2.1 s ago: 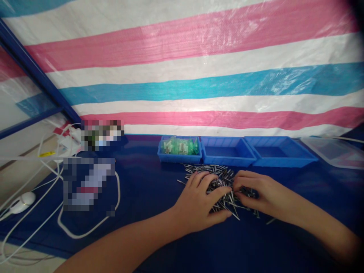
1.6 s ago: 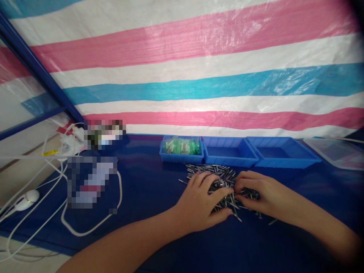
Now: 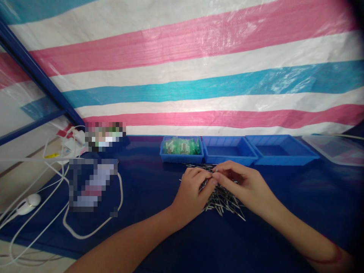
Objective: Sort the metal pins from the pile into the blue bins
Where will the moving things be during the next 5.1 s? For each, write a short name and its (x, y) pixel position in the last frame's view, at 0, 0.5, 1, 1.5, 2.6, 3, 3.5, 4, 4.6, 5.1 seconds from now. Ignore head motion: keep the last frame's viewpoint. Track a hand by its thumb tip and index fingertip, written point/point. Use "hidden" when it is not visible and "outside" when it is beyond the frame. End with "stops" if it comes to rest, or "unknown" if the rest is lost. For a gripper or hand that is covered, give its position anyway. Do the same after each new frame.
thin metal pin: (213, 174) (216, 176) (228, 146) (237, 151) stops
thin metal pin: hidden hidden hidden hidden (223, 170) (223, 171) (223, 168) (230, 146) hidden hidden
left hand: (216, 182)/(216, 182) (216, 182)/(215, 181) (211, 178)/(212, 172) (221, 193)/(226, 192) (224, 174)/(223, 175) (223, 175)/(222, 175) (222, 173)/(222, 171) (227, 178)/(227, 172) (286, 223)/(279, 218) (256, 210)/(252, 209)
right hand: (216, 176)/(214, 175) (219, 179)/(213, 177) (235, 150)/(232, 153) (250, 154)/(246, 154) (229, 172)/(224, 172) (227, 173)/(226, 174) (229, 174)/(223, 170) (235, 149)/(234, 148) (249, 151)/(249, 142) (243, 159)/(239, 151)

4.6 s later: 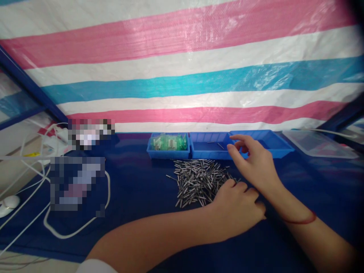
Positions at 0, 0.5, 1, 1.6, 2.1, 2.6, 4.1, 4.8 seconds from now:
left hand: (260, 212)/(255, 207) (235, 201)/(232, 201) (220, 171)/(228, 170) (205, 169)/(208, 167) (211, 175)/(212, 175) (204, 168)/(204, 170) (223, 196)/(220, 200) (218, 177)/(218, 176)
right hand: (230, 147)/(230, 138) (224, 154)/(221, 147) (224, 155)/(220, 154) (212, 169)/(211, 167) (210, 173)/(208, 170) (210, 169)/(206, 168) (219, 155)/(214, 163) (219, 158)/(215, 163)

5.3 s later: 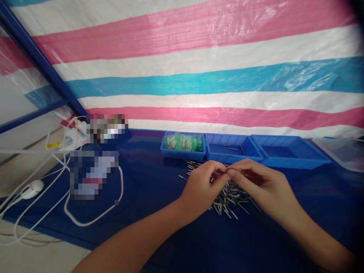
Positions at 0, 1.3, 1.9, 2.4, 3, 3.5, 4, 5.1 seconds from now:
left hand: (230, 176)/(228, 175) (227, 173)/(222, 169) (240, 201)/(238, 196) (248, 205)/(243, 206) (227, 173)/(227, 172) (232, 178)/(229, 179) (227, 174)/(225, 171) (260, 202)/(254, 203)
right hand: (230, 175)/(228, 173) (226, 173)/(221, 173) (249, 153)/(239, 152) (243, 160)/(236, 160) (229, 173)/(227, 173) (229, 175)/(227, 175) (230, 173)/(226, 177) (250, 155)/(246, 153)

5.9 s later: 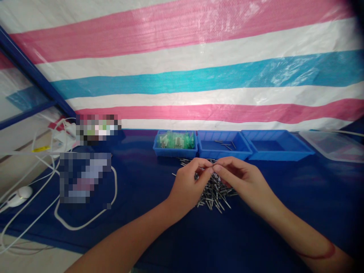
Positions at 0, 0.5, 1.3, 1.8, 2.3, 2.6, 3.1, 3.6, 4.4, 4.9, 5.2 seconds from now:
thin metal pin: hidden hidden hidden hidden hidden (222, 159) (216, 163) (216, 162) (222, 146) hidden hidden
left hand: (212, 170)/(213, 169) (214, 173)/(213, 171) (215, 176)/(216, 169) (236, 188)/(231, 187) (237, 180)/(232, 180) (220, 165)/(221, 166) (215, 164)/(214, 163) (213, 167)/(215, 164) (218, 175)/(221, 173) (238, 198)/(232, 196) (233, 196)/(226, 194)
right hand: (215, 168)/(214, 169) (216, 171)/(212, 168) (240, 145)/(231, 145) (239, 150)/(235, 149) (239, 151)/(234, 150) (227, 159)/(222, 161) (217, 168)/(209, 167) (220, 165)/(219, 164) (226, 149)/(227, 146) (233, 153)/(238, 140) (231, 156)/(233, 143)

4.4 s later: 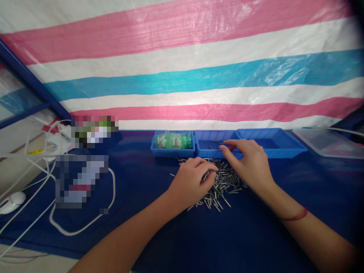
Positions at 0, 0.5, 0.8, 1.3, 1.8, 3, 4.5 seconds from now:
thin metal pin: hidden hidden hidden (220, 166) (216, 163) (214, 150) hidden
left hand: (215, 174)/(219, 172) (236, 197)/(230, 194) (231, 195)/(224, 193) (220, 170)/(219, 172) (216, 168)/(217, 167) (208, 161)/(208, 156) (231, 195)/(230, 195)
right hand: (223, 148)/(224, 146) (230, 152)/(234, 139) (228, 155)/(230, 142) (230, 155)/(225, 157) (219, 166)/(216, 164) (223, 152)/(221, 155) (231, 150)/(226, 152)

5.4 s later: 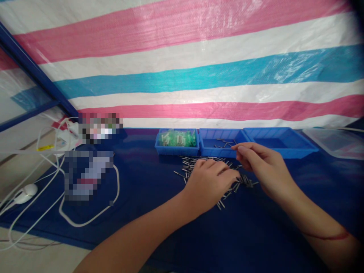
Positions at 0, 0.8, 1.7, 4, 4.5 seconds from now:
thin metal pin: hidden (216, 165) (227, 143) hidden hidden
left hand: (234, 179)/(235, 178) (221, 169)/(217, 169) (214, 166)/(216, 161) (189, 150)/(187, 133) (190, 152)/(192, 137)
right hand: (239, 148)/(232, 151) (219, 166)/(217, 166) (232, 147)/(230, 149) unknown

